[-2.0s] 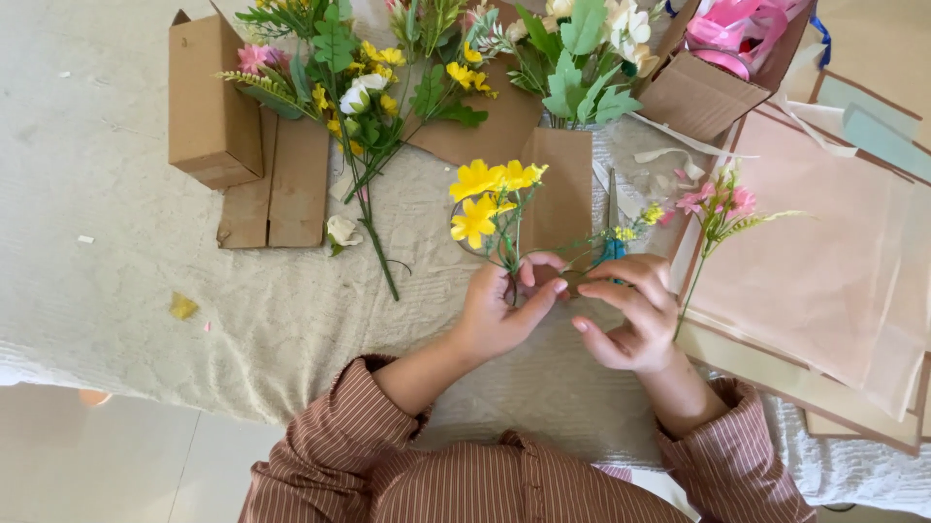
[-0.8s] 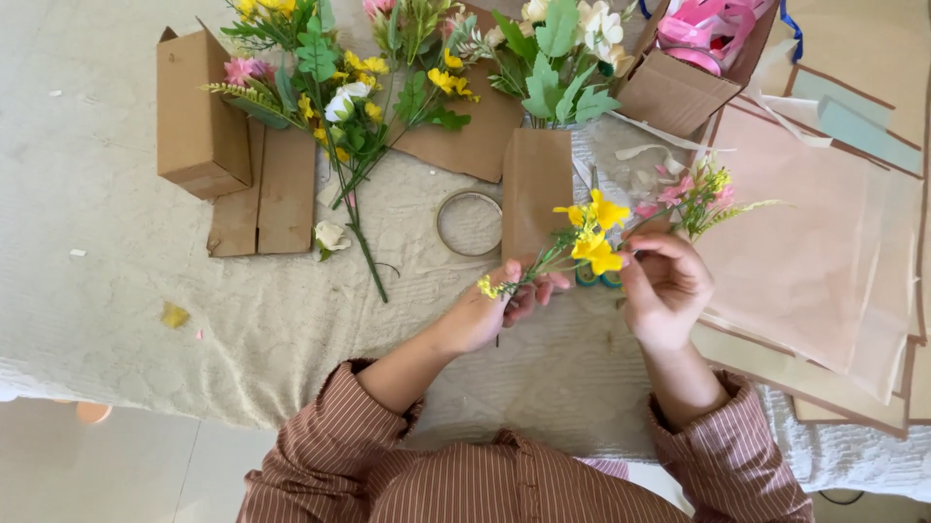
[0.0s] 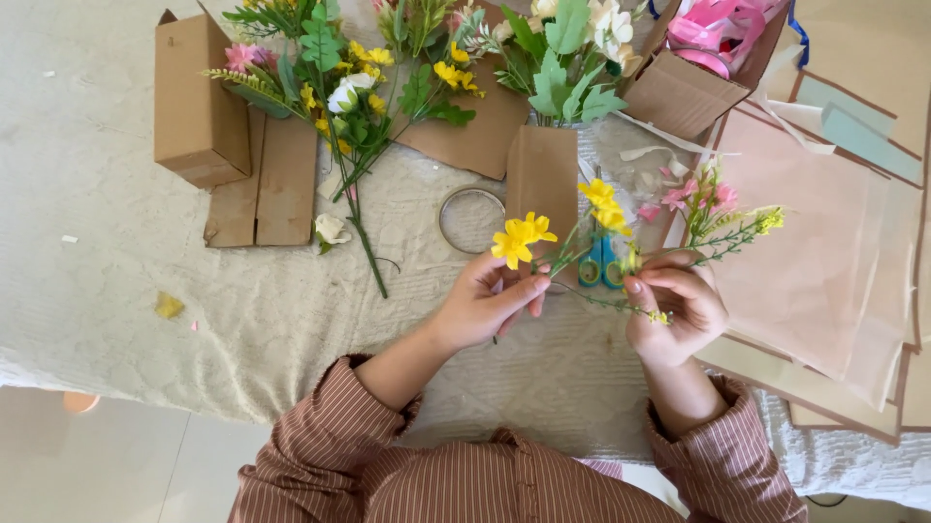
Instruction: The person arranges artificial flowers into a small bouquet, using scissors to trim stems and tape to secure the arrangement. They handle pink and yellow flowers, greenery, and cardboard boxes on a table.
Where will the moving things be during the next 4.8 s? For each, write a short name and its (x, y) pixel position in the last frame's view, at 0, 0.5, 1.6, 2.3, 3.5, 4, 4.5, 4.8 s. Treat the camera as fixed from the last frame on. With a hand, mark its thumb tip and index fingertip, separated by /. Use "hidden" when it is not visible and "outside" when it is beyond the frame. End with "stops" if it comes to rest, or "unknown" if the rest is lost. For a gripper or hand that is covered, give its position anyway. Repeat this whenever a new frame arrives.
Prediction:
yellow artificial flower sprig: (570, 256) (596, 272) (596, 270) (596, 269) (590, 263) (584, 258) (595, 267) (593, 265)
left hand: (541, 283)/(546, 267) (554, 293)/(563, 281) (551, 286)/(564, 283) (556, 290)/(566, 280) (551, 290)/(557, 273) (546, 284)/(554, 268) (560, 296)/(568, 279) (562, 299)/(570, 283)
right hand: (626, 274)/(646, 275) (604, 283)/(614, 283) (598, 287)/(618, 282) (598, 285)/(612, 296) (649, 251)/(650, 246) (637, 268)/(633, 260) (608, 280)/(608, 280) (598, 282)/(594, 283)

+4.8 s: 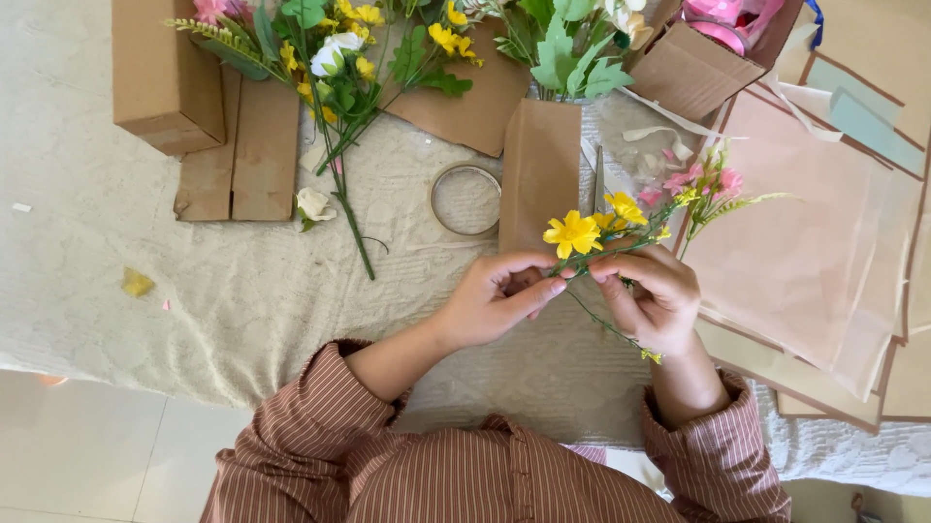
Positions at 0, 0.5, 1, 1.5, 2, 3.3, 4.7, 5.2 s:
yellow artificial flower sprig: (596, 251) (599, 252) (600, 254) (602, 259) (604, 260) (561, 206) (559, 270) (551, 239)
left hand: (562, 285)/(571, 270) (561, 284)/(569, 271) (562, 285)/(570, 274) (560, 292)/(562, 278) (560, 296)/(557, 282) (538, 260)/(527, 240) (555, 304)/(556, 286) (547, 272)/(548, 261)
right hand: (600, 268)/(597, 270) (605, 265)/(598, 270) (602, 268)/(595, 274) (595, 282)/(594, 283) (583, 290)/(617, 293) (558, 291)/(566, 269) (576, 296)/(581, 293) (585, 287)/(580, 280)

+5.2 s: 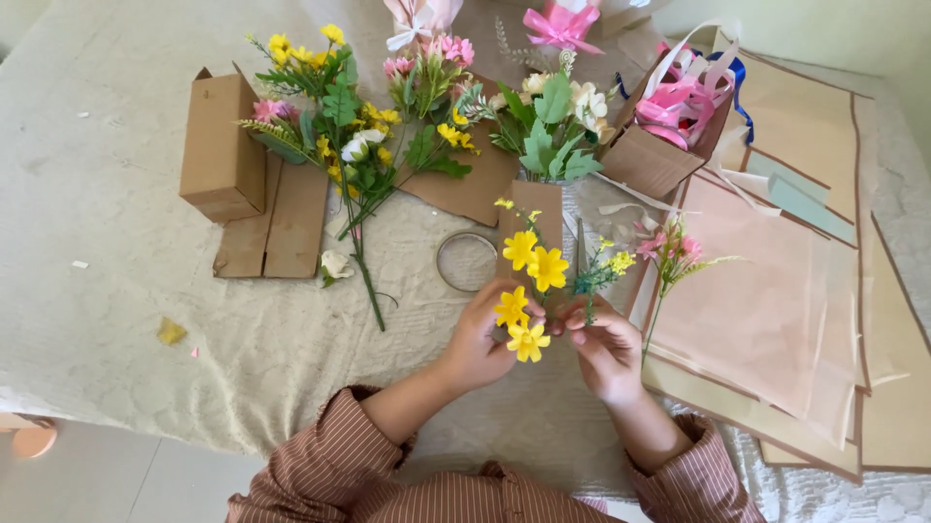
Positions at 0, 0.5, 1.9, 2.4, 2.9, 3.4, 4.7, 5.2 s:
yellow artificial flower sprig: (541, 291) (543, 288) (516, 275) (538, 286) (524, 258) (541, 277) stops
left hand: (539, 318)/(539, 308) (539, 323)/(542, 311) (527, 316)/(518, 308) (540, 338)/(528, 330) (506, 287)/(511, 281) (519, 289)/(526, 288) (538, 307)/(541, 310) (539, 308)/(536, 309)
right hand: (573, 334)/(569, 328) (613, 356)/(602, 333) (567, 311)/(584, 309) (558, 310)/(572, 320) (571, 353)/(582, 297) (562, 314)/(566, 302) (547, 317)/(552, 310) (548, 312)/(549, 309)

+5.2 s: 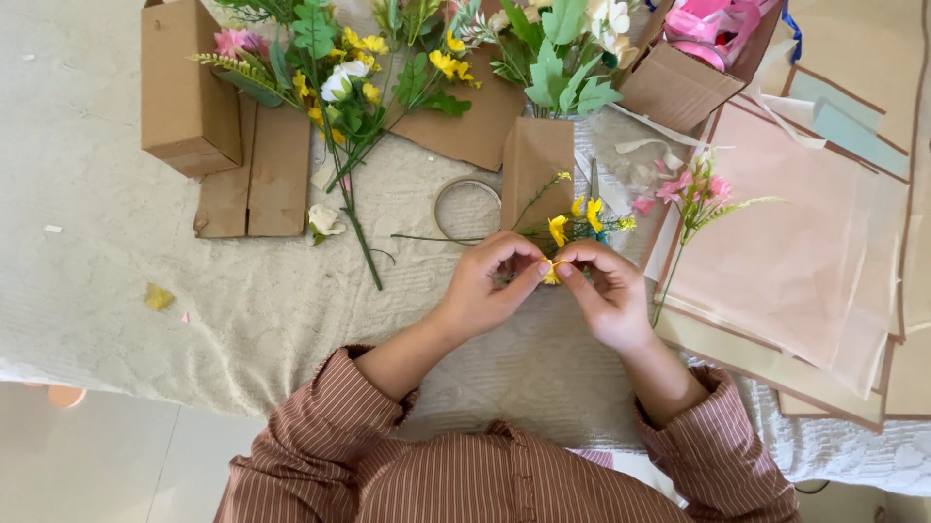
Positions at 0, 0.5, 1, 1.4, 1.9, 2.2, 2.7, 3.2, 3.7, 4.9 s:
left hand: (547, 262)/(544, 262) (559, 279)/(548, 261) (548, 265)/(551, 260) (553, 264)/(549, 262) (559, 277)/(556, 268) (556, 274)/(559, 266) (551, 274)/(550, 250) (551, 265)/(550, 256) (545, 258)/(546, 257) (539, 255)/(543, 261)
right hand: (557, 264)/(558, 262) (559, 264)/(566, 249) (553, 270)/(571, 255) (550, 273)/(571, 257) (556, 268)/(568, 266) (560, 266)/(579, 259) (561, 264)/(588, 271) (565, 273)/(583, 262) (564, 272)/(585, 266) (554, 276)/(557, 261)

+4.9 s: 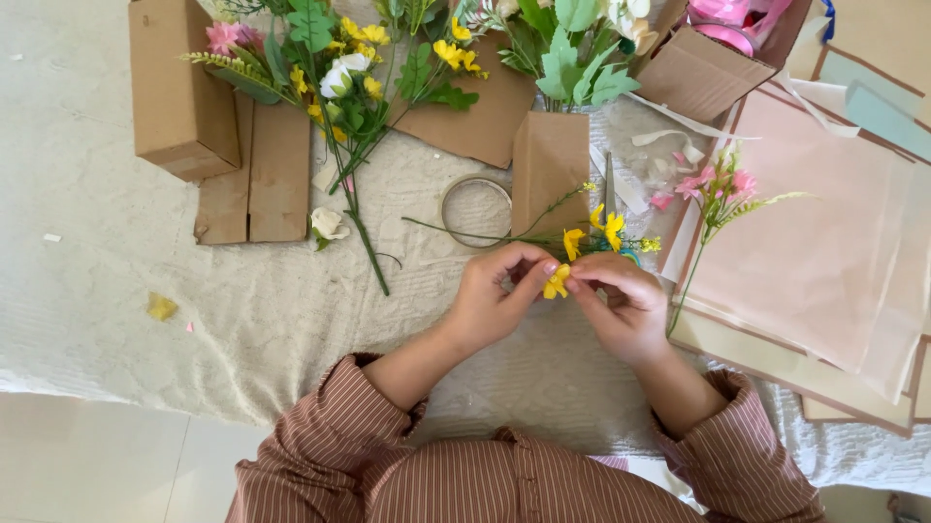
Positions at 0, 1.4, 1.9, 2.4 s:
left hand: (553, 263)/(558, 268) (560, 282)/(561, 275) (559, 283)/(564, 278) (567, 288)/(567, 277)
right hand: (568, 282)/(572, 267) (575, 282)/(598, 271) (575, 281)/(596, 273) (570, 282)/(591, 270)

